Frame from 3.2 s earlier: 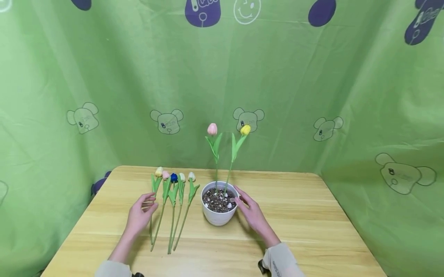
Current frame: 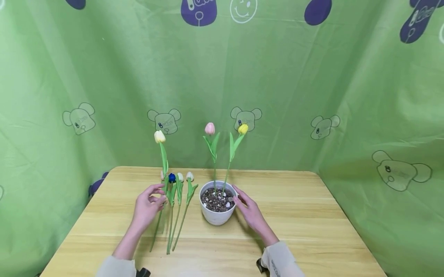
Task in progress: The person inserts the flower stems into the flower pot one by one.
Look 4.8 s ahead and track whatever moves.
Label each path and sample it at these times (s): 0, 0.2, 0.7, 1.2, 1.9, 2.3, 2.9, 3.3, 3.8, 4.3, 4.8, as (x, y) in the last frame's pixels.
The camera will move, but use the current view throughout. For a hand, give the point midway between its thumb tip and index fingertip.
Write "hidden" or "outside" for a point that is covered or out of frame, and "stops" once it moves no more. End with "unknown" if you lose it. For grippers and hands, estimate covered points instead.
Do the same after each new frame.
cream artificial tulip: (166, 175) (171, 174) (182, 166) (187, 157) (193, 160) (195, 162) (198, 162) (199, 163) stops
left hand: (177, 190) (183, 189) (196, 179) (203, 168) (208, 169) (210, 171) (213, 173) (213, 175) (216, 177) stops

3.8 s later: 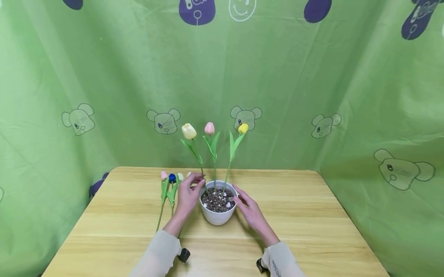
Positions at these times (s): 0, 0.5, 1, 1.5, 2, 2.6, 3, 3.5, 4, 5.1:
left hand: (216, 177) (217, 180) (217, 180) (216, 178) (218, 180) (219, 181) (218, 179) (218, 177) (218, 178) (194, 179)

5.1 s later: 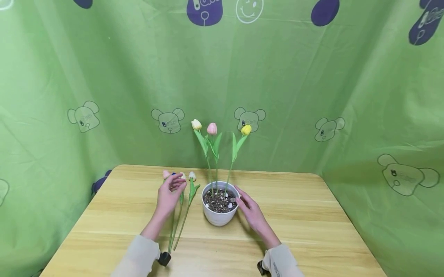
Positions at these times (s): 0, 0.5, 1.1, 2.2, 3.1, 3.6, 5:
pink artificial tulip: (165, 204) (165, 204) (165, 204) (166, 203) (166, 199) (166, 196) (170, 178)
left hand: (196, 178) (182, 183) (172, 199) (176, 204) (176, 204) (176, 200) (182, 184)

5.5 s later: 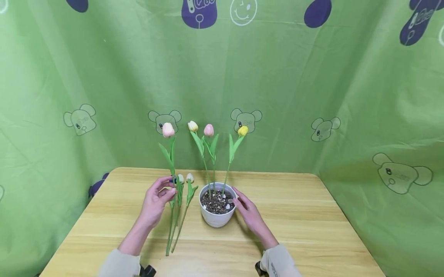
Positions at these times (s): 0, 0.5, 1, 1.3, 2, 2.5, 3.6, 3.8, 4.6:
pink artificial tulip: (173, 175) (184, 170) (198, 162) (205, 159) (215, 161) (220, 161) (228, 165) stops
left hand: (187, 183) (196, 179) (210, 171) (217, 169) (227, 168) (232, 169) (238, 177) stops

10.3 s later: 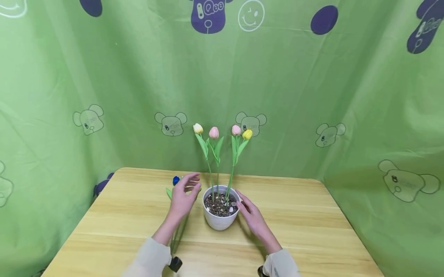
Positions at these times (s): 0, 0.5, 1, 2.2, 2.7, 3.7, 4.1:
blue artificial tulip: (171, 199) (171, 199) (171, 199) (177, 206) (177, 196) (190, 170) (201, 162)
left hand: (212, 179) (188, 200) (189, 210) (185, 212) (186, 204) (198, 180) (210, 173)

